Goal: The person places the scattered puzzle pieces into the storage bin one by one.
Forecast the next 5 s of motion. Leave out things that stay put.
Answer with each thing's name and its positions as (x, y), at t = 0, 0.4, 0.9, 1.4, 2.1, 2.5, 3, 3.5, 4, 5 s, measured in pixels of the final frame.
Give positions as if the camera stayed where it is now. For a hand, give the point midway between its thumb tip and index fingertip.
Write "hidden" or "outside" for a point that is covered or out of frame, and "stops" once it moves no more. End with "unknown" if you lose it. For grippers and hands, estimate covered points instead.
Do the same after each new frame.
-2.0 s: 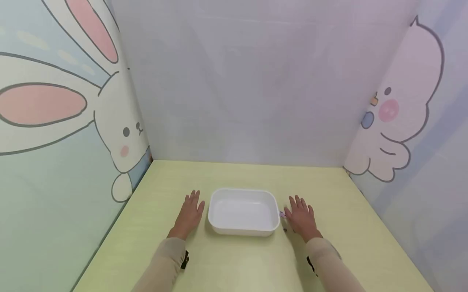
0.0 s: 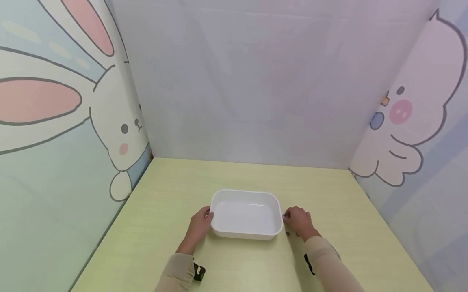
large pink-purple puzzle piece: (284, 216) (284, 216) (284, 217) (285, 209) (275, 196) (259, 194) (242, 194) (232, 200) (225, 205) (225, 208)
right hand: (286, 220) (286, 220) (286, 221) (289, 212) (278, 199) (261, 196) (244, 197) (233, 203) (227, 208) (227, 211)

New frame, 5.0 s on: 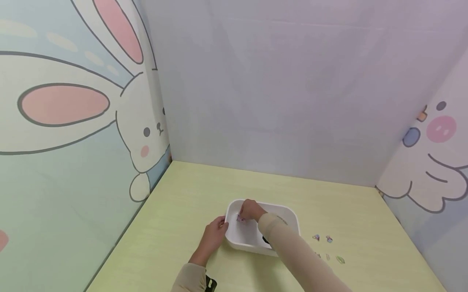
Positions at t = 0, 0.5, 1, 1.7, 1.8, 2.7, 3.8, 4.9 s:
right hand: (241, 221) (242, 220) (248, 218) (252, 203) (255, 201) (289, 197) (315, 223) (318, 240)

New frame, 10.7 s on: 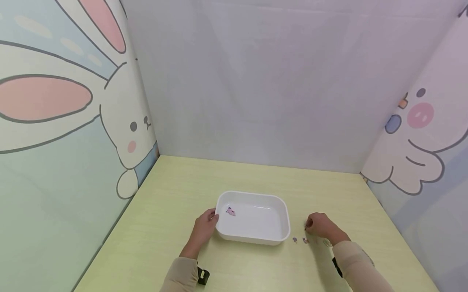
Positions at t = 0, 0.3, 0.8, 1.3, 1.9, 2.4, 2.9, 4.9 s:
small triangular purple puzzle piece: (306, 228) (305, 229) (305, 229) (300, 223) (291, 207) (274, 200) (257, 199) hidden
right hand: (310, 232) (310, 232) (310, 233) (306, 227) (294, 210) (277, 204) (260, 202) unknown

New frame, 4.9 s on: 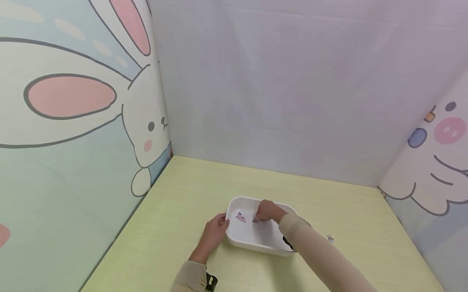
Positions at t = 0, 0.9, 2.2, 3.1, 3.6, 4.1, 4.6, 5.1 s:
small rounded purple puzzle piece: (330, 238) (330, 238) (330, 238) (331, 238) (331, 238) (329, 239) (319, 226) (311, 213)

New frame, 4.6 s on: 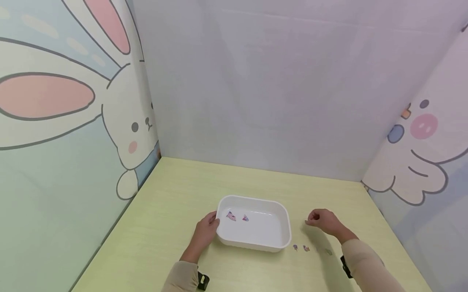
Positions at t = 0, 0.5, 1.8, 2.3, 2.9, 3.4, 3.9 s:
small rounded purple puzzle piece: (307, 221) (299, 209) (262, 211) (258, 215) (255, 218) stops
right hand: (311, 226) (303, 212) (264, 214) (261, 218) (259, 222) (260, 218) (271, 208)

